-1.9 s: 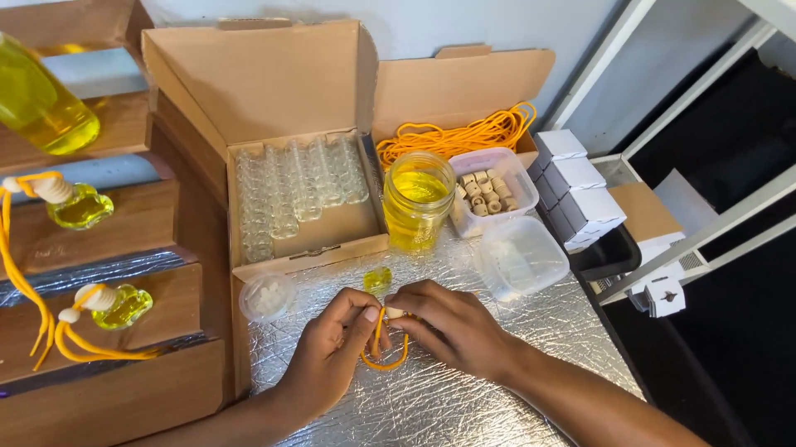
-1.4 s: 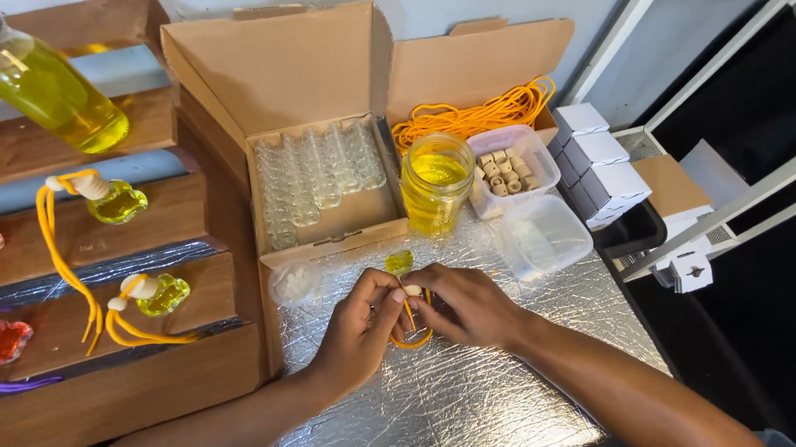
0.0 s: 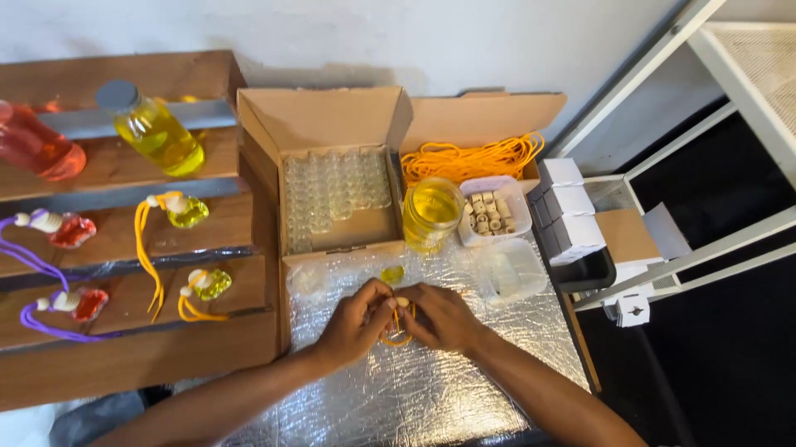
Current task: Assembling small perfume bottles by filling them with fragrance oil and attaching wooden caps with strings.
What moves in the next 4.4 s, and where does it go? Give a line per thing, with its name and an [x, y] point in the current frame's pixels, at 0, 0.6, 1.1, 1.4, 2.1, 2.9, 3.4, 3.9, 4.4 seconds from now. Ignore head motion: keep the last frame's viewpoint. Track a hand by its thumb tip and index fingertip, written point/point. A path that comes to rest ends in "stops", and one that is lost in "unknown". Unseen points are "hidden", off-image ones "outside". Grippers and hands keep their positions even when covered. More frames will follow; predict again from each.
left hand: [395, 306]/[395, 309] [392, 295]/[395, 294] [387, 298]/[390, 298] [387, 304]/[389, 301] [384, 309]/[388, 305] [383, 312]/[385, 313] [388, 296]/[394, 296] [388, 295]/[392, 294] [385, 292]/[388, 292]

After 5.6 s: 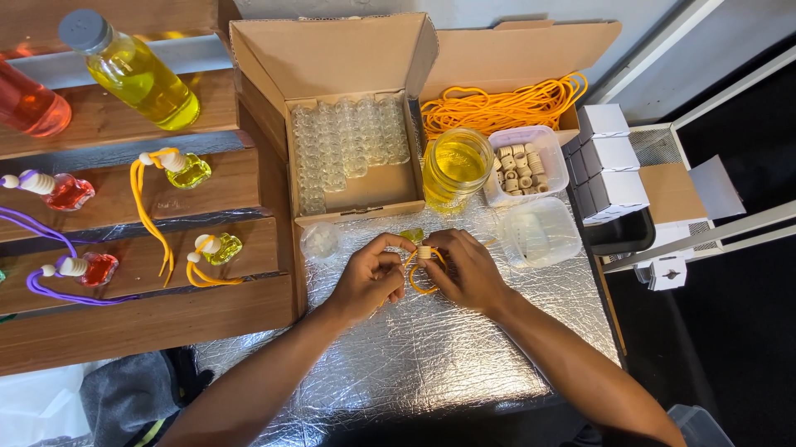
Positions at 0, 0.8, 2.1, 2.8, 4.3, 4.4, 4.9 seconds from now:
single orange cord: [424, 292] [424, 288] [424, 282] [421, 282] [412, 261] [411, 262] [423, 274]
left hand: [403, 275]/[414, 253] [408, 262]/[414, 256] [403, 263]/[414, 248] [402, 269]/[412, 250] [421, 284]/[420, 275] [418, 283]/[418, 275] [423, 318]/[437, 326]

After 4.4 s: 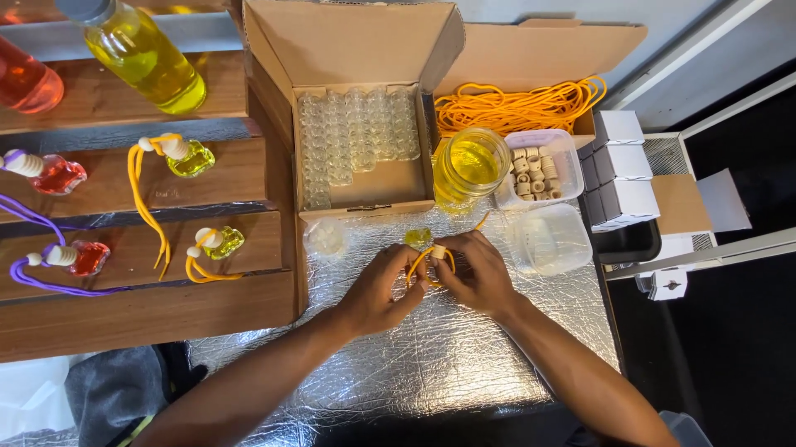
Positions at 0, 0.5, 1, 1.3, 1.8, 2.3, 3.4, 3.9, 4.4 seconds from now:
single orange cord: [418, 262] [431, 275] [442, 284] [444, 294] [445, 295] [447, 295] stops
left hand: [426, 284]/[426, 277] [431, 323]/[444, 331] outside/[469, 412] [413, 303]/[430, 296] [420, 265]/[423, 252] [415, 260]/[422, 249] stops

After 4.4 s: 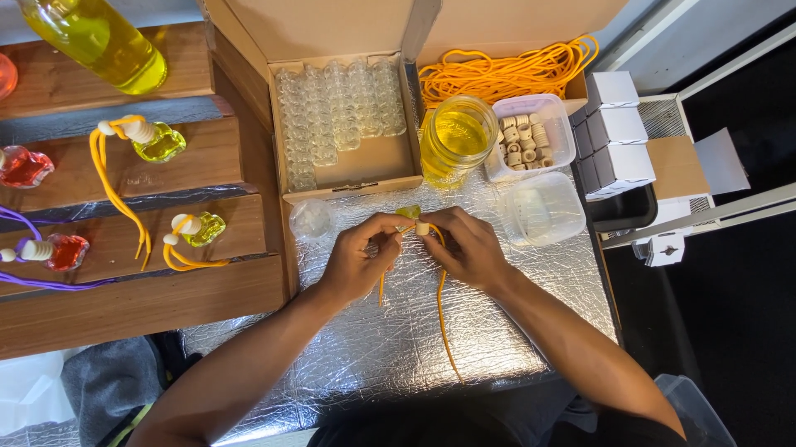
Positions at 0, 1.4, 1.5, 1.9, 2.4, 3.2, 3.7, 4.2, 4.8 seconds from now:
small wooden cap: [423, 228] [427, 224] [427, 224] [428, 223] [428, 227] [427, 228] [425, 227] [427, 226] [418, 251]
right hand: [423, 236]/[425, 223] [428, 231]/[428, 216] [428, 230]/[428, 215] [429, 230]/[429, 216] [428, 236]/[429, 220] [425, 235]/[426, 224] [424, 234]/[424, 221] [425, 233]/[426, 219] [421, 255]/[418, 241]

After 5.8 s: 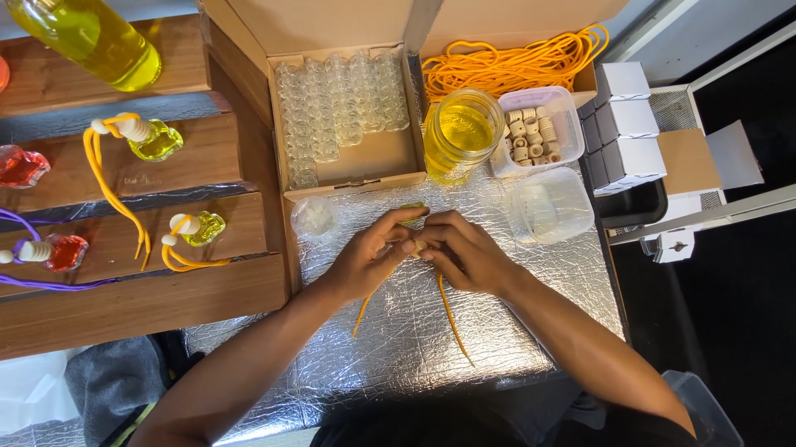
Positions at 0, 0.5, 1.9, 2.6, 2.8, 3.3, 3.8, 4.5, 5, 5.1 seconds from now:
small wooden cap: [419, 246] [429, 234] [445, 207] [444, 203] [445, 203] [442, 201] [429, 214] stops
single orange cord: [440, 279] [401, 273] [451, 248] [454, 250] [435, 231] [436, 231] [396, 208] [402, 207] [409, 249] [407, 249]
small glass bottle of yellow oil: [413, 211] [413, 211] [413, 211] [413, 211] [413, 211] [407, 206] [424, 234] [416, 233] stops
left hand: [412, 242]/[424, 213] [415, 251]/[429, 225] [446, 333]/[453, 333] [444, 289]/[447, 286] [423, 257]/[423, 247] [420, 244]/[418, 218] [419, 260]/[430, 251] [416, 246]/[409, 224] [413, 241]/[413, 217] [408, 237]/[404, 207]
right hand: [425, 251]/[416, 238] [432, 241]/[429, 224] [448, 197]/[443, 200] [449, 195]/[442, 195] [450, 195]/[443, 192] [447, 195]/[441, 190] [431, 211]/[429, 200] [435, 213]/[433, 200] [426, 223]/[430, 206] [428, 222]/[432, 207]

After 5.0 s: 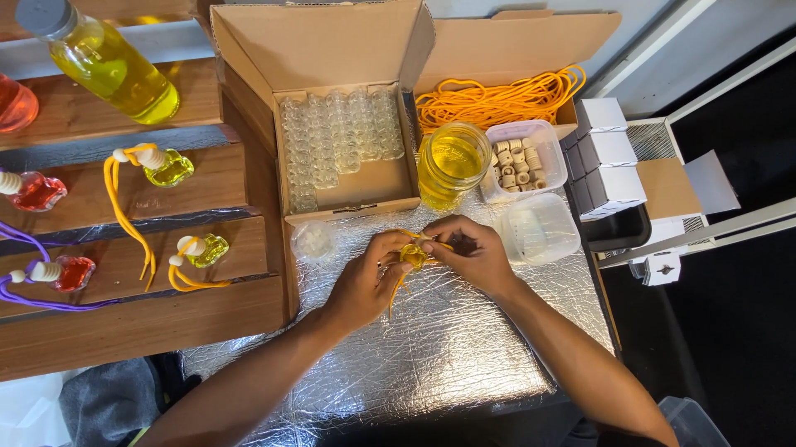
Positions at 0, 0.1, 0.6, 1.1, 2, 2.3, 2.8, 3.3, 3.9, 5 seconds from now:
single orange cord: [405, 272] [403, 272] [395, 274] [422, 260] [429, 273] [429, 276] [429, 273] stops
left hand: [409, 264]/[409, 242] [404, 260]/[400, 232] [397, 251]/[405, 232] [396, 248]/[410, 239] [420, 272]/[404, 236] [416, 270]/[398, 245] [408, 257]/[403, 239] [401, 256]/[400, 239] [398, 250]/[403, 241] [409, 256]/[407, 236]

